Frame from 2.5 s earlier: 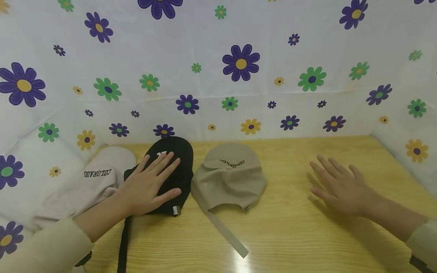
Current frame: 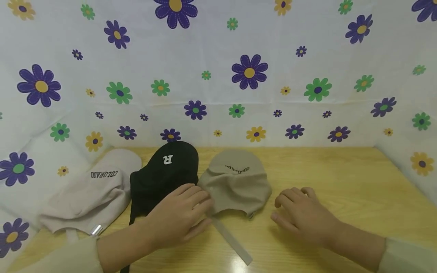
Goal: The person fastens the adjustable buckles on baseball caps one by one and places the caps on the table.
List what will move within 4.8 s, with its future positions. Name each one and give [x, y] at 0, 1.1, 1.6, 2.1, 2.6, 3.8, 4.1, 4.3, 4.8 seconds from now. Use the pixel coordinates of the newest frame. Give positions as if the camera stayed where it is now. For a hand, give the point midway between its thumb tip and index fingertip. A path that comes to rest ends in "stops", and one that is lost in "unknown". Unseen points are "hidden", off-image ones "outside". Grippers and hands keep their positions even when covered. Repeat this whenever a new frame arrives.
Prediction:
left hand: [205, 206] [229, 242] [227, 242] [227, 238] [230, 242] [224, 241] [227, 229] [228, 224] [234, 226]
right hand: [263, 205] [242, 208] [242, 211] [242, 212] [246, 210] [249, 206] stops

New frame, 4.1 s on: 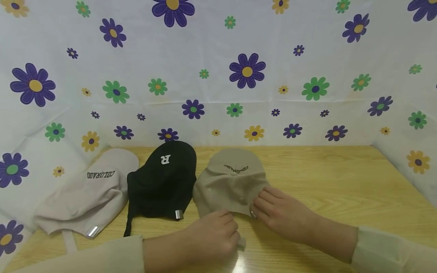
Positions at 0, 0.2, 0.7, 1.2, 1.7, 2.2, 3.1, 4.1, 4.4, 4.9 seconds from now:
left hand: [226, 229] [226, 224] [233, 226] [231, 218] [229, 212] [231, 212] [232, 213] [235, 213] stops

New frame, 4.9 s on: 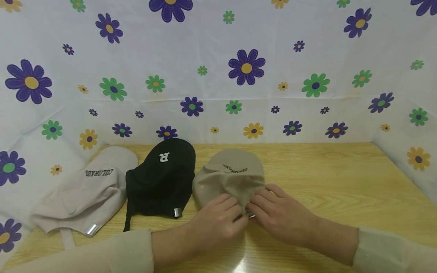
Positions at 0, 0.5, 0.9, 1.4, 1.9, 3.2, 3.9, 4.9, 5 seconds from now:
left hand: [236, 212] [229, 211] [226, 210] [228, 211] [235, 212] [237, 213] stops

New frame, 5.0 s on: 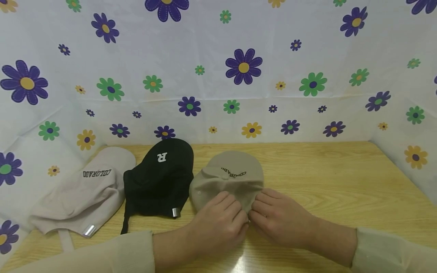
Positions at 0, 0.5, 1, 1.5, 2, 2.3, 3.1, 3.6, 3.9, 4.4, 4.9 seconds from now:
left hand: [235, 214] [235, 216] [234, 218] [228, 218] [232, 217] [231, 216] [232, 214] [232, 217] [233, 220] [235, 224] [231, 219]

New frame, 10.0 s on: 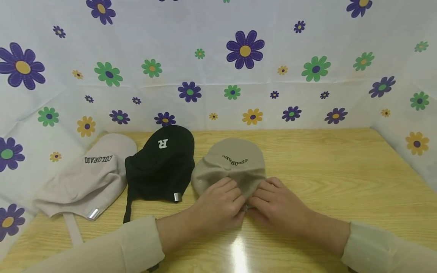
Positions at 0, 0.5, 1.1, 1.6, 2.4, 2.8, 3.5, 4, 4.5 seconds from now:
right hand: [239, 203] [240, 203] [244, 202] [245, 203] [250, 203] [252, 204] [254, 203] [253, 203] [244, 203]

